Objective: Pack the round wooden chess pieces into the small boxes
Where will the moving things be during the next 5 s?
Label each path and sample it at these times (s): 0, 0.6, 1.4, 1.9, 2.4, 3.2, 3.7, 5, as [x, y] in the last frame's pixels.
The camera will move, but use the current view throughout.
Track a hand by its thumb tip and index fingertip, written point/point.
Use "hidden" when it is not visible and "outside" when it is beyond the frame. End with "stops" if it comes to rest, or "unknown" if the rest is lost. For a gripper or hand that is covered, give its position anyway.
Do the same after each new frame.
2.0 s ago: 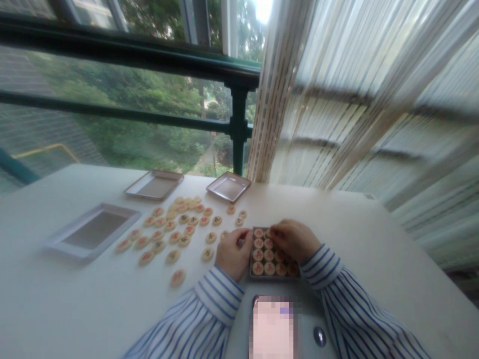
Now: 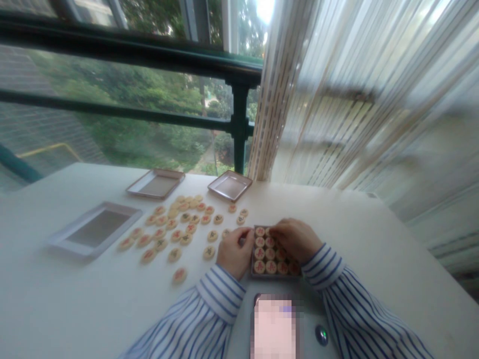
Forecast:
left hand: [254, 234]/[254, 232] [254, 234]/[255, 231] [254, 238]/[256, 233] [255, 238]/[256, 233] [255, 242]/[256, 237] [198, 256]/[200, 244] [159, 244]/[162, 233] [173, 226]/[173, 226]
right hand: [273, 233]/[271, 234] [276, 232]/[273, 232] [293, 229]/[293, 234] [293, 229]/[292, 232] [290, 225]/[286, 222] [264, 232]/[261, 230] [231, 237]/[231, 235] [192, 224]/[194, 224]

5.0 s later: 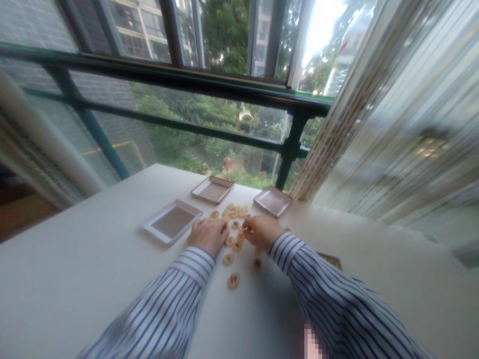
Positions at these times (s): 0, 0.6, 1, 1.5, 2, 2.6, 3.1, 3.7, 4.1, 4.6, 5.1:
round wooden chess piece: hidden hidden hidden hidden [266, 233] [291, 237] [301, 245] [309, 253] [315, 257] stops
left hand: [229, 229]/[227, 229] [229, 226]/[228, 224] [235, 227]/[233, 220] [252, 231]/[250, 219] [270, 238]/[269, 226] [293, 247]/[290, 234] [305, 253]/[303, 237] [311, 260]/[311, 244] [315, 266]/[313, 250] [316, 270]/[317, 256] [314, 269]/[316, 257]
right hand: [246, 231]/[245, 230] [251, 231]/[249, 229] [260, 232]/[255, 227] [280, 237]/[276, 232] [301, 245]/[294, 238] [319, 252]/[312, 244] [320, 256]/[312, 250] [327, 256]/[319, 251] [324, 260]/[316, 257] [322, 264]/[312, 259] [326, 262]/[317, 257]

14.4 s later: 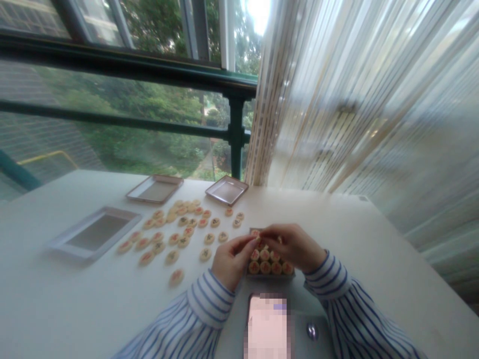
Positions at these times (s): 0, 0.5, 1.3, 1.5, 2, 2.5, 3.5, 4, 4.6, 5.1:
round wooden chess piece: [257, 236] [258, 236] [258, 238] [258, 239] [259, 237] [259, 237] [268, 230] [274, 227] [278, 225] [278, 229]
left hand: [257, 244]/[258, 238] [257, 244]/[257, 238] [254, 240]/[253, 236] [254, 240]/[253, 236] [255, 241]/[254, 236] [255, 242]/[255, 237] [252, 242]/[252, 238] [253, 242]/[252, 238] [251, 234]/[252, 229] [252, 233]/[253, 228]
right hand: [265, 241]/[257, 238] [264, 241]/[258, 238] [263, 246]/[256, 236] [262, 245]/[256, 237] [263, 245]/[257, 237] [262, 247]/[257, 235] [274, 237]/[269, 228] [279, 232]/[274, 228] [281, 231]/[277, 227] [280, 234]/[276, 231]

